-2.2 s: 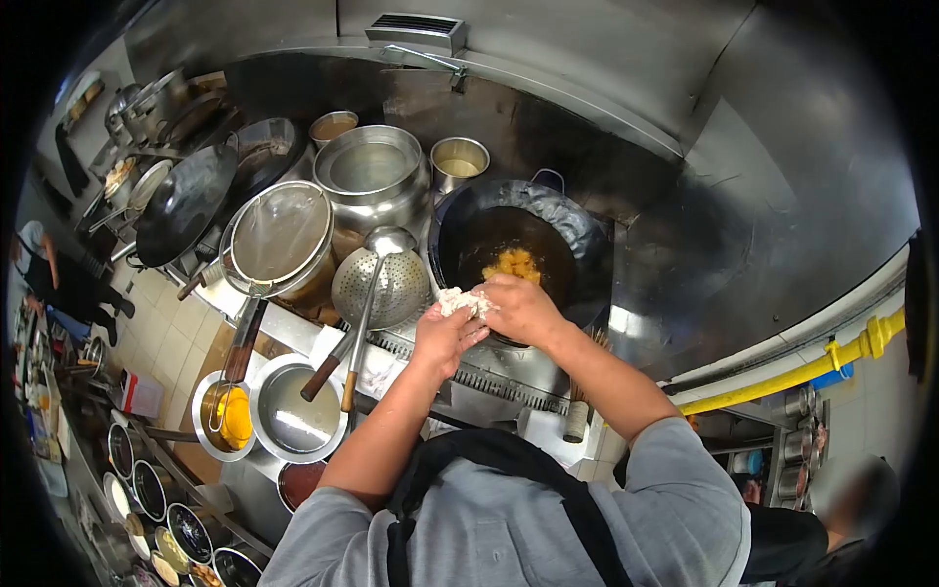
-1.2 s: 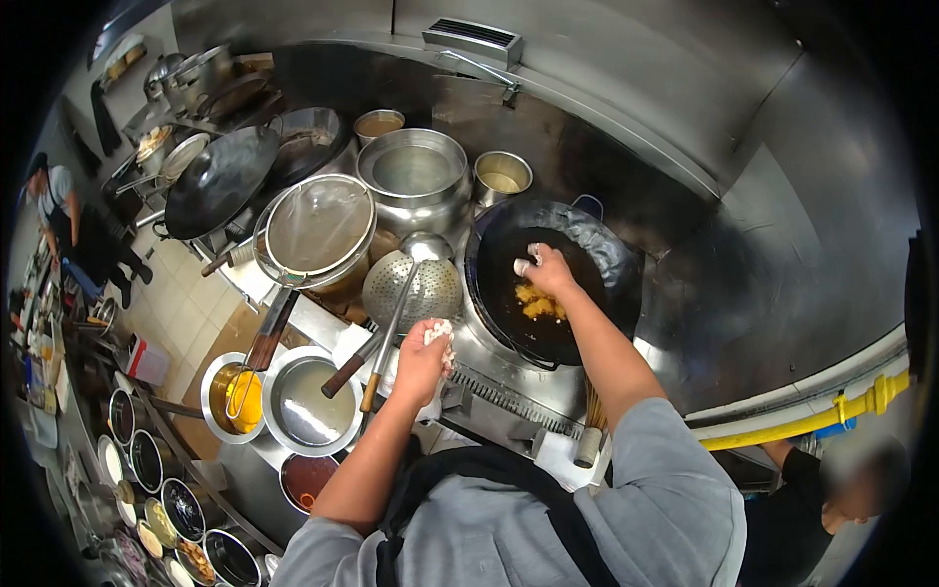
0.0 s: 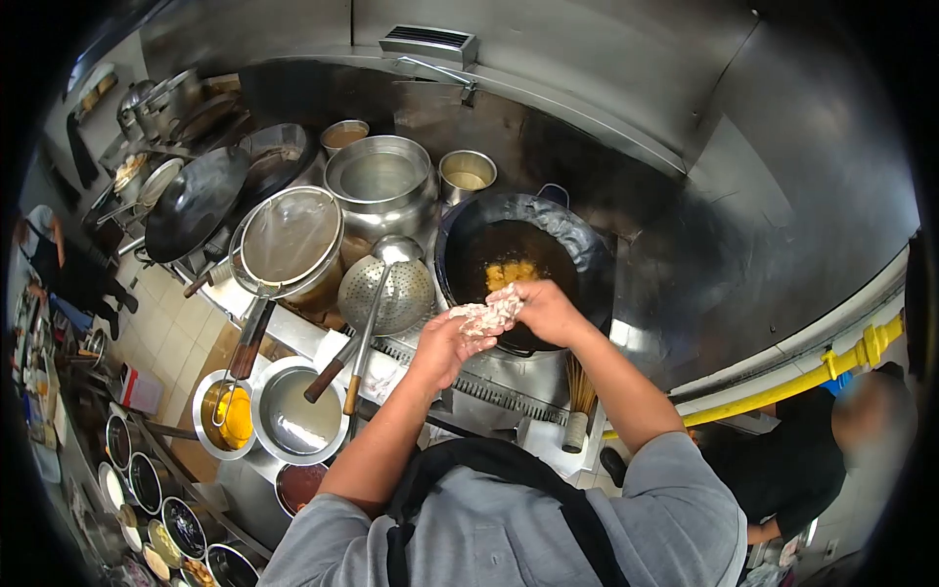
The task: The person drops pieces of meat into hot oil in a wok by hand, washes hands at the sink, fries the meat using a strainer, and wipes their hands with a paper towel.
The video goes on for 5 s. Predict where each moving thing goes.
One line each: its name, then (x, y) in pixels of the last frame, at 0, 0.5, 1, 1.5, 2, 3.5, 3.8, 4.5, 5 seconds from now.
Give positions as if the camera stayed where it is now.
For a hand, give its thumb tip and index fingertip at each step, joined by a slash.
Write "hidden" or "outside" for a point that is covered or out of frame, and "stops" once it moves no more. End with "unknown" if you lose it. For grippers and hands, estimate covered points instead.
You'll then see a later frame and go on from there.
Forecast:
batter-coated meat pieces: (487, 314) (504, 299) (549, 275) (545, 224) (506, 251) (515, 280) stops
left hand: (472, 315)/(484, 311) (452, 315)/(458, 306) (461, 326)/(466, 314) (450, 326)/(433, 323) (396, 336)/(405, 336) (361, 373)/(400, 367) (411, 417)/(449, 399) outside/(482, 567) outside
right hand: (501, 312)/(491, 298) (507, 311)/(496, 306) (549, 271)/(543, 261) (541, 205)/(540, 218) (510, 247)/(510, 239) (538, 240)/(535, 234) (563, 260)/(555, 252) (589, 527)/(584, 528) (634, 566)/(636, 561)

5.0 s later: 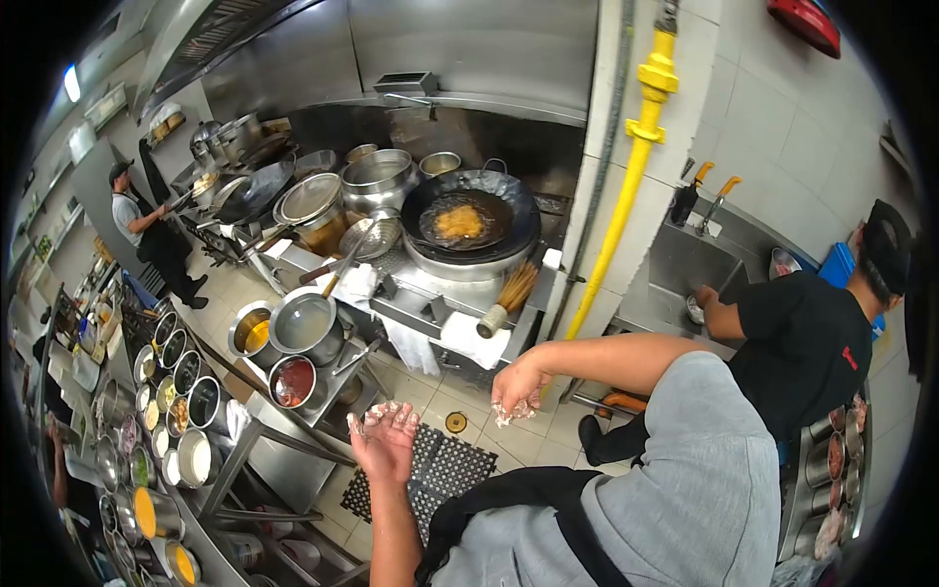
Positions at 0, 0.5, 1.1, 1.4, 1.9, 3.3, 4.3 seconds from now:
left hand: (350, 413)/(382, 411) (551, 362)/(568, 375) (666, 296)/(664, 298) (670, 270)/(669, 269) (684, 244)/(686, 250) (688, 236)/(696, 245) (698, 262)/(699, 244)
right hand: (503, 419)/(509, 417) (649, 374)/(654, 371) (695, 287)/(702, 282) (693, 260)/(696, 260) (706, 230)/(709, 228) (690, 247)/(687, 248) (690, 245)/(686, 246)

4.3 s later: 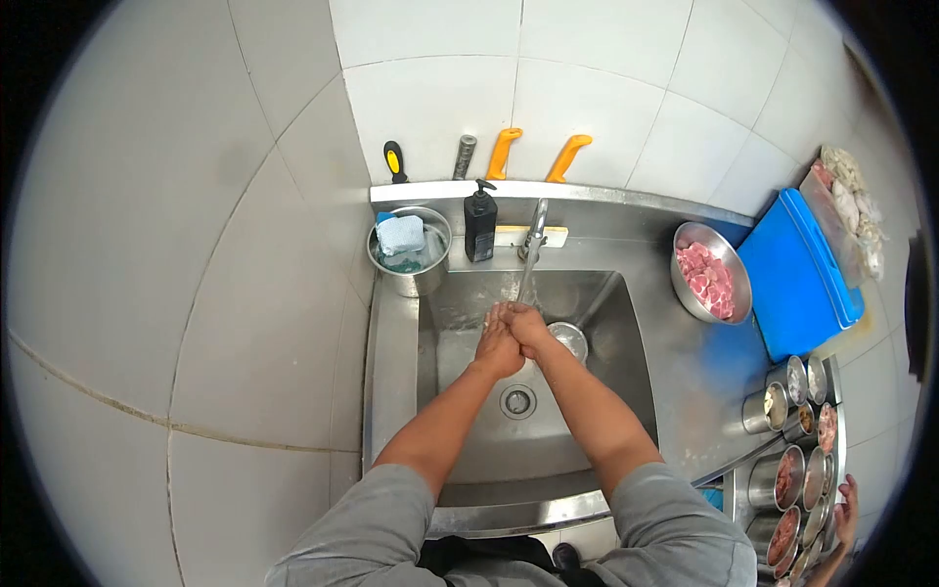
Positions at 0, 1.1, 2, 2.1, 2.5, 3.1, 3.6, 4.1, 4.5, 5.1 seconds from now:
steel ladle with wooden handle: (146, 471) (146, 471) (146, 471) (146, 471) (146, 471) (146, 471) (146, 471) (146, 471) (135, 449) (171, 415)
left hand: (518, 349)/(516, 308) (499, 326)/(504, 302) (483, 450)/(474, 418) (486, 472)/(478, 437) outside outside outside outside (136, 557)/(141, 553) (152, 558)/(156, 555)
right hand: (499, 310)/(495, 310) (518, 317)/(513, 314) (541, 299)/(542, 274) (535, 333)/(543, 304) (474, 497)/(474, 470) outside/(217, 585) (162, 570)/(164, 566) (142, 534)/(159, 537) (122, 490)/(127, 493) (157, 486)/(162, 469)

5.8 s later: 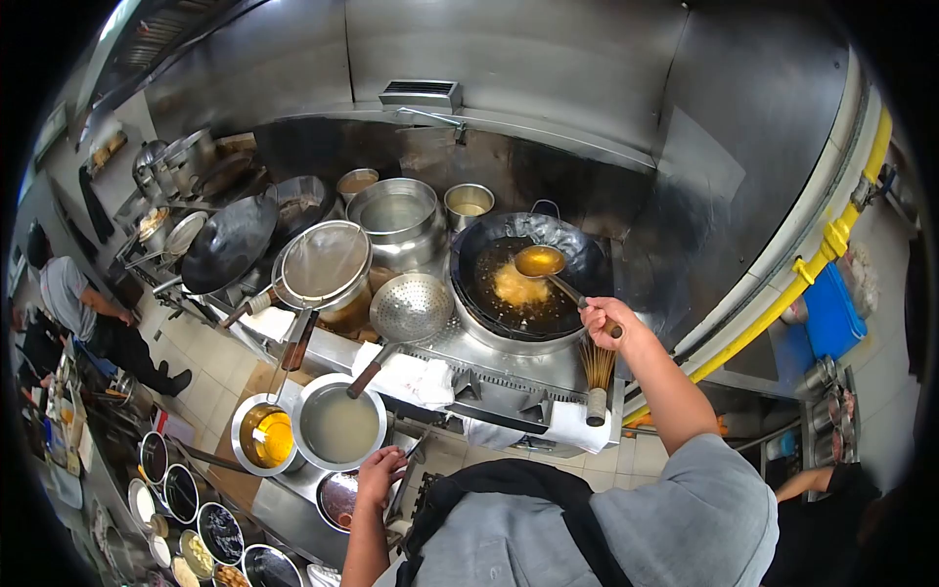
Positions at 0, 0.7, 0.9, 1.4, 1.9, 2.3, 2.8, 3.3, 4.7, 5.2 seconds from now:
steel ladle with wooden handle: (566, 288) (413, 254) (376, 271) (555, 263) (572, 297) (549, 310) (570, 313) (566, 285) (429, 272) (470, 330)
left hand: (395, 453)/(398, 448) (367, 456)/(372, 451) (367, 451)/(371, 445) (385, 456)/(388, 452) (401, 449)/(404, 445) (391, 450)/(394, 446) (400, 431)/(404, 429) (359, 419)/(363, 417) (399, 334)/(396, 340) (396, 369)/(394, 372)
right hand: (587, 298)/(590, 308) (444, 259)/(432, 277) (393, 300)/(395, 303) (564, 302)/(561, 291) (579, 330)/(582, 321) (573, 328)/(578, 338) (599, 345)/(599, 346) (582, 344)/(585, 310) (446, 299)/(452, 309) (512, 390)/(507, 367)

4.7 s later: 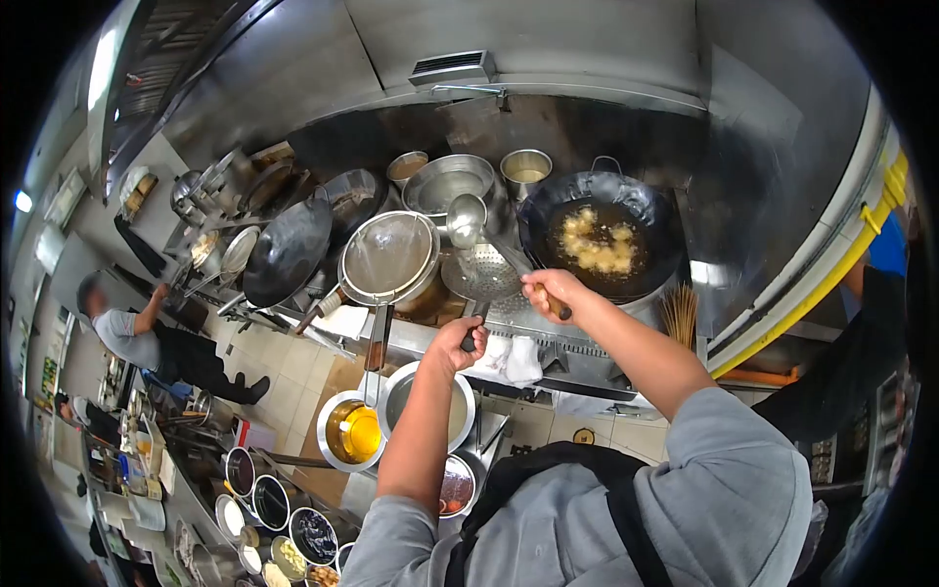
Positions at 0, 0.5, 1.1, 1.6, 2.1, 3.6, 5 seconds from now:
steel ladle with wooden handle: (502, 249) (555, 303) (689, 260) (707, 273) (686, 258) (469, 301) hidden
perforated steel strainer with wooden handle: (483, 274) (490, 278) (577, 194) (606, 228) (590, 242) (598, 248) (598, 248)
left hand: (481, 318)/(479, 325) (482, 355)/(480, 358) (538, 279)/(533, 262) (552, 268)/(556, 245) (518, 292)/(524, 272) (437, 474)/(430, 459) outside
right hand: (525, 277)/(533, 287) (602, 363)/(594, 340) (703, 340)/(700, 322) (718, 341)/(717, 322) (697, 325)/(694, 312) (451, 361)/(470, 334) outside

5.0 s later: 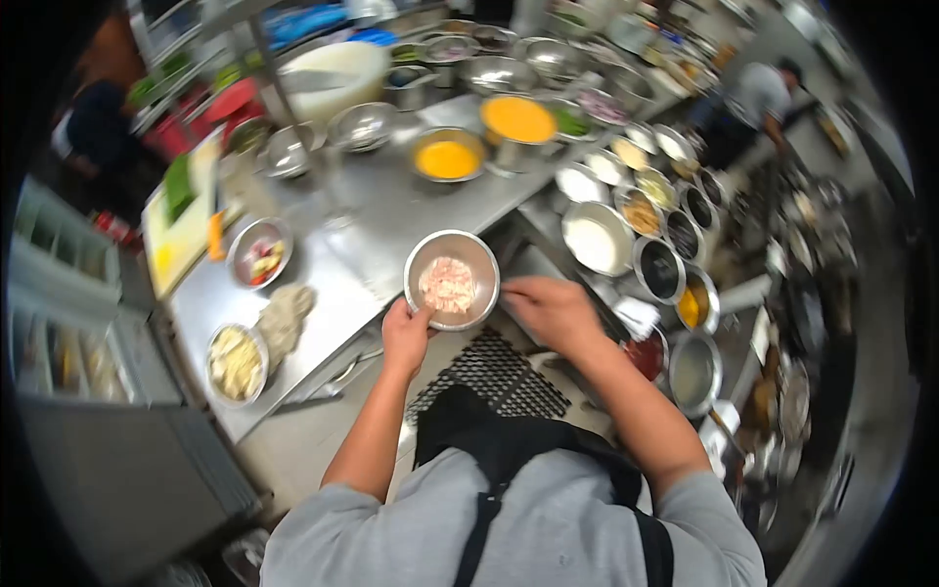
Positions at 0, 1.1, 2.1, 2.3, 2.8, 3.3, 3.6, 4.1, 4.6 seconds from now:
small steel bowl of pale raw meat: (450, 280) (719, 460) (703, 531) (694, 504) (665, 470) (664, 483) (668, 488) (662, 480) (663, 480)
left hand: (429, 304)/(429, 302) (708, 451)/(706, 453) (700, 517)/(699, 518) (690, 491)/(688, 492) (656, 452)/(653, 455) (656, 465)/(653, 469) (659, 471)/(655, 474) (651, 464)/(649, 466) (652, 463)/(649, 466)
right hand: (520, 303)/(518, 288) (740, 471)/(744, 464) (713, 536)/(715, 533) (707, 510)/(709, 507) (674, 480)/(679, 479) (671, 491)/(671, 487) (663, 499)/(667, 494) (662, 489)/(664, 483) (664, 488)/(666, 481)

